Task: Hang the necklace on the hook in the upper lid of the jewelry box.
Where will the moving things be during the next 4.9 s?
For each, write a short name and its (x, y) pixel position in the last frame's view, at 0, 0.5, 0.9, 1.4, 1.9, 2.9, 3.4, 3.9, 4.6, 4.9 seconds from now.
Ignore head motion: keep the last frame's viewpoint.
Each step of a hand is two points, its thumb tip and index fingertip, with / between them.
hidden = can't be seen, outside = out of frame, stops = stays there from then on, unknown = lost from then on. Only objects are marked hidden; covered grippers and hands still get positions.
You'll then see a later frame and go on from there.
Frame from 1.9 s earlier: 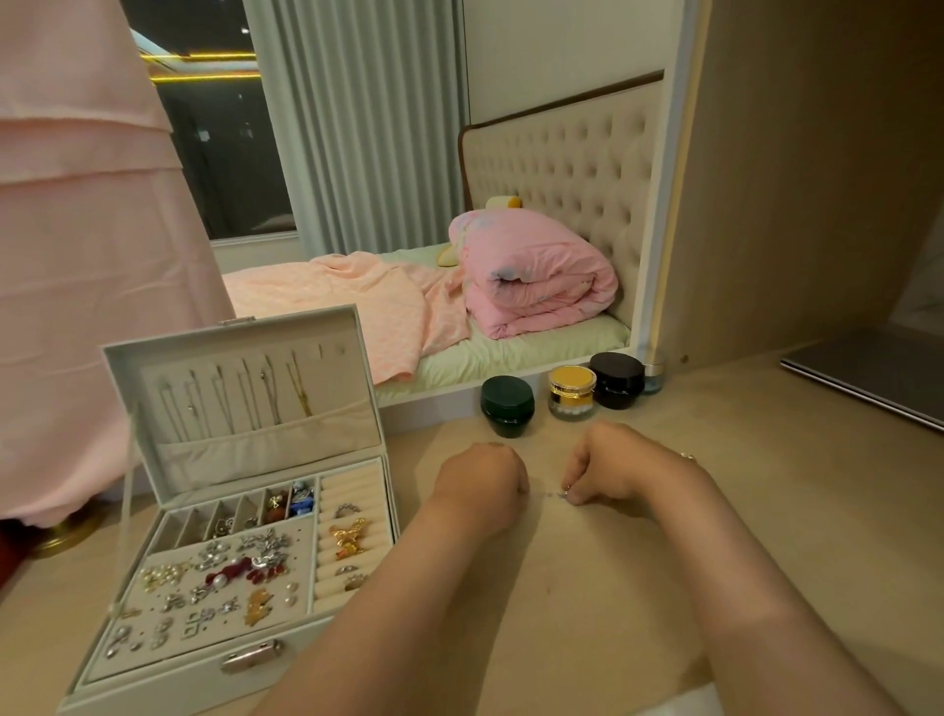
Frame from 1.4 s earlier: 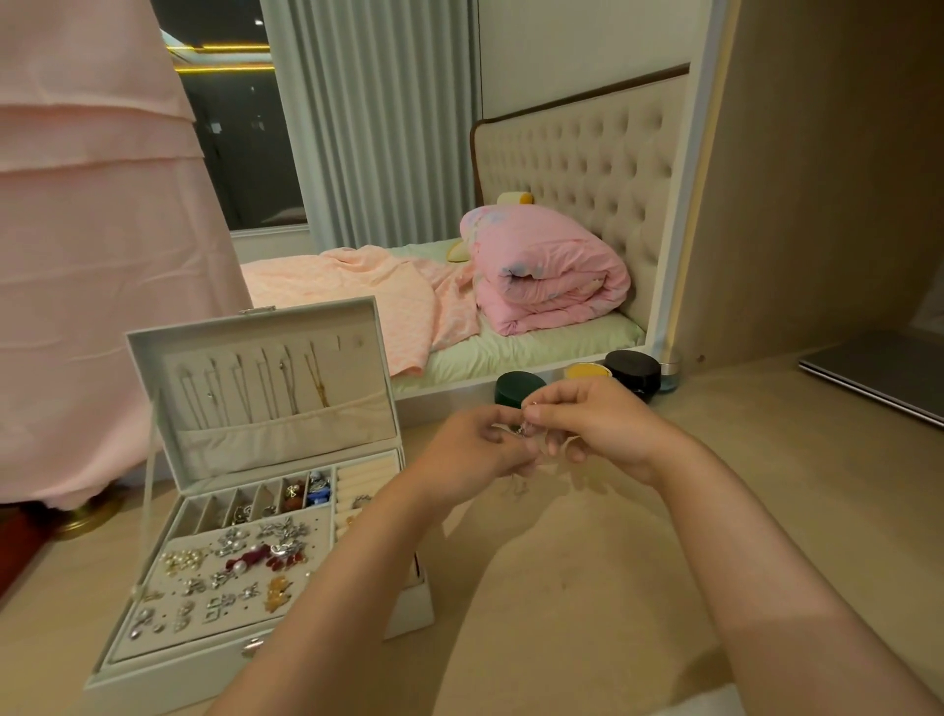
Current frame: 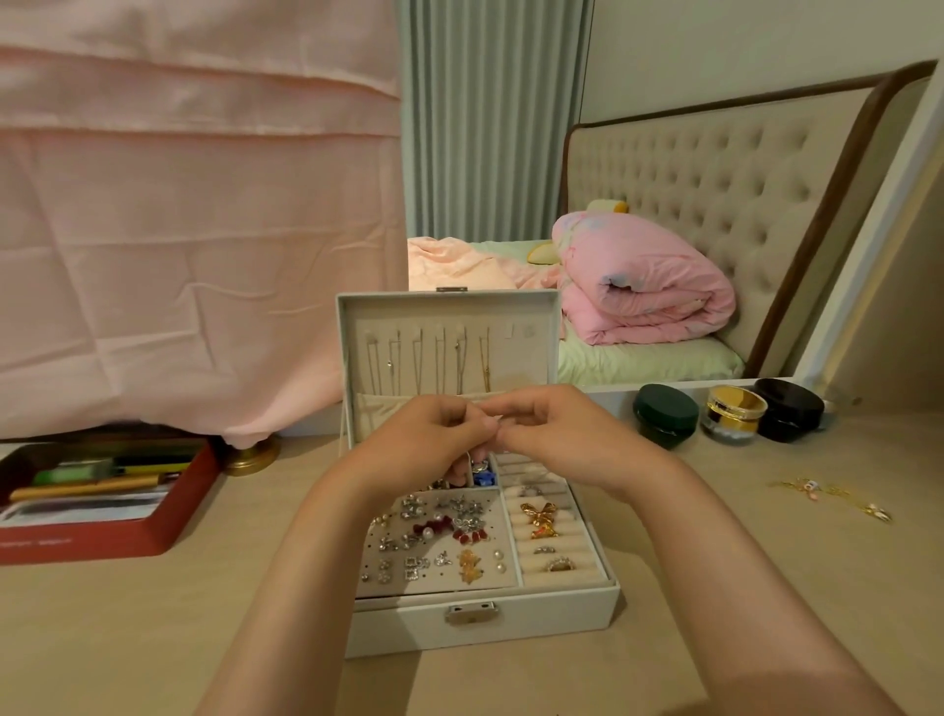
silver pendant necklace: (494, 422) (548, 422) (526, 380) (518, 392) (506, 375) (510, 358) stops
gold pendant necklace: (833, 496) (833, 496) (833, 496) (833, 496) (833, 496) (833, 496) (833, 496) (833, 496) (833, 496) (849, 520)
left hand: (496, 419)/(489, 449) (479, 367)/(487, 391) (487, 312)/(476, 339) (475, 342)/(469, 367) (512, 377)/(521, 390) (494, 402)/(489, 387) (496, 402)/(495, 378) (637, 410)/(640, 396) (721, 486)/(723, 475) (705, 504)/(707, 495)
right hand: (490, 434)/(460, 412) (544, 367)/(530, 373) (529, 306)/(533, 313) (533, 323)/(526, 329) (496, 420)/(483, 416) (521, 297)/(512, 308) (517, 389)/(502, 378) (673, 429)/(657, 417) (746, 488)/(709, 467) (761, 494)/(734, 476)

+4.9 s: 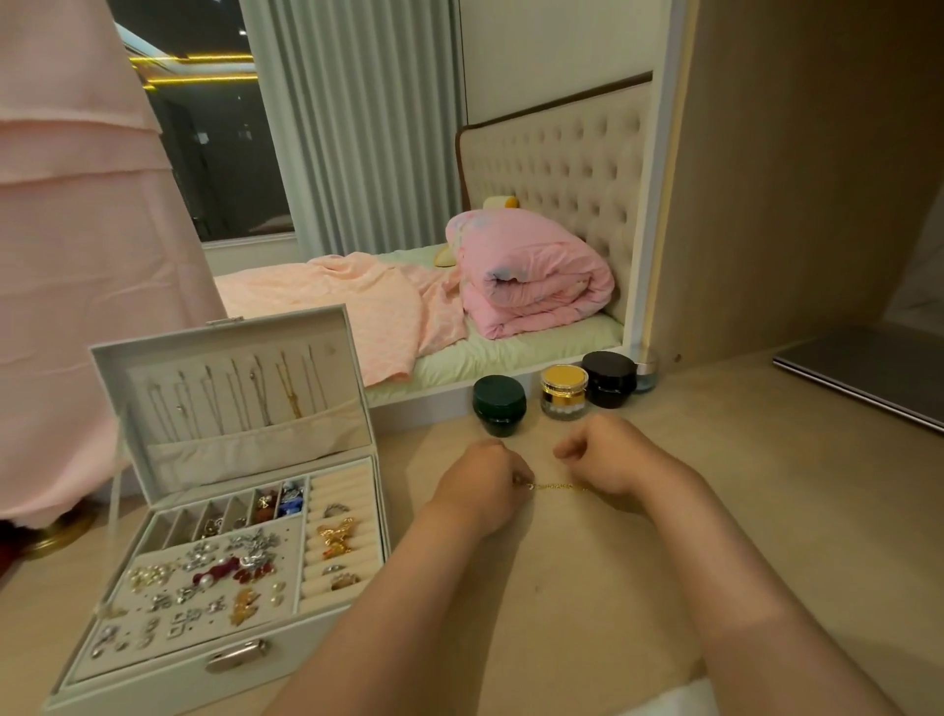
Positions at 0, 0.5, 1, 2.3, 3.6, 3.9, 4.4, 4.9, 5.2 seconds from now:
gold pendant necklace: (556, 486) (493, 483) (344, 493) (242, 430) (265, 425) (251, 415) (253, 428) (284, 368) (292, 378)
left hand: (526, 484)/(532, 474) (479, 454)/(487, 462) (366, 419)/(374, 434) (289, 347)/(274, 378) (294, 390)/(310, 390) (332, 431)/(338, 415) (308, 379)/(315, 392) (297, 421)/(309, 405) (310, 424)/(308, 408)
right hand: (574, 464)/(555, 451) (502, 473)/(503, 478) (399, 413)/(406, 433) (320, 339)/(322, 344) (307, 419)/(312, 431) (303, 383)/(324, 395) (295, 419)/(303, 435) (320, 336)/(319, 353) (321, 350)/(319, 364)

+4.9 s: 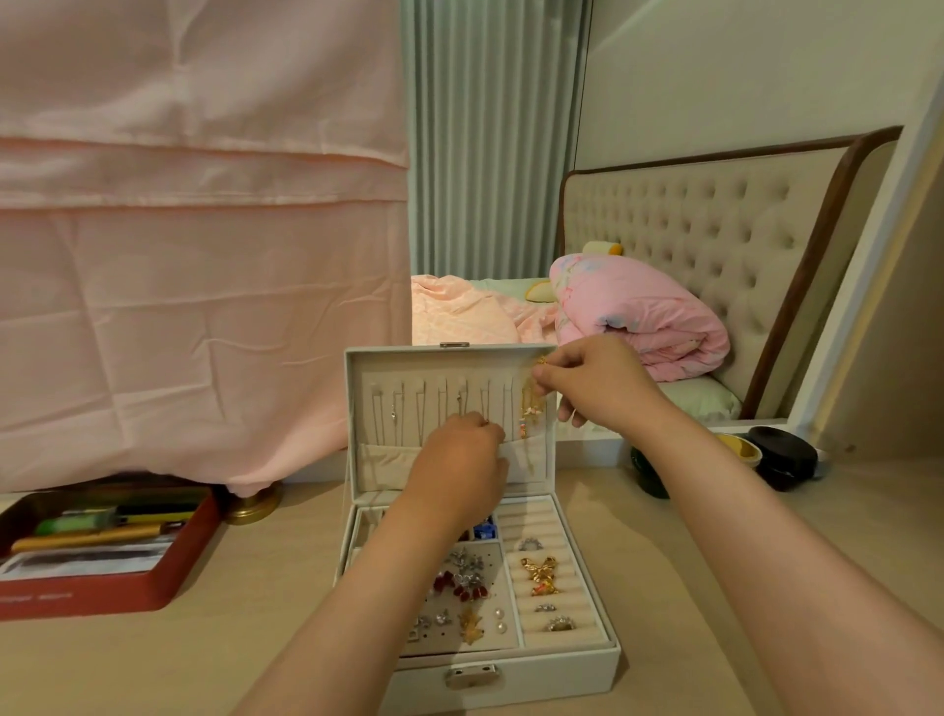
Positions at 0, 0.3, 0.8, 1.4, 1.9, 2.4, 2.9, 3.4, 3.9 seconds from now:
white jewelry box: (475, 531) (475, 531) (475, 531) (475, 531) (475, 531) (463, 542) (465, 608) (462, 638) (457, 585)
left hand: (501, 449)/(502, 433) (510, 453)/(500, 435) (511, 451)/(506, 440) (508, 455)/(505, 435) (468, 443)/(477, 407) (398, 390)/(345, 324) (361, 479)/(366, 436) (366, 694)/(370, 631) (370, 619)/(374, 578)
right hand: (542, 372)/(539, 388) (535, 385)/(533, 398) (542, 422)/(537, 427) (535, 408)/(540, 420) (541, 429)/(530, 405) (520, 402)/(534, 309) (560, 476)/(543, 430) (574, 632)/(542, 560) (542, 620)/(529, 555)

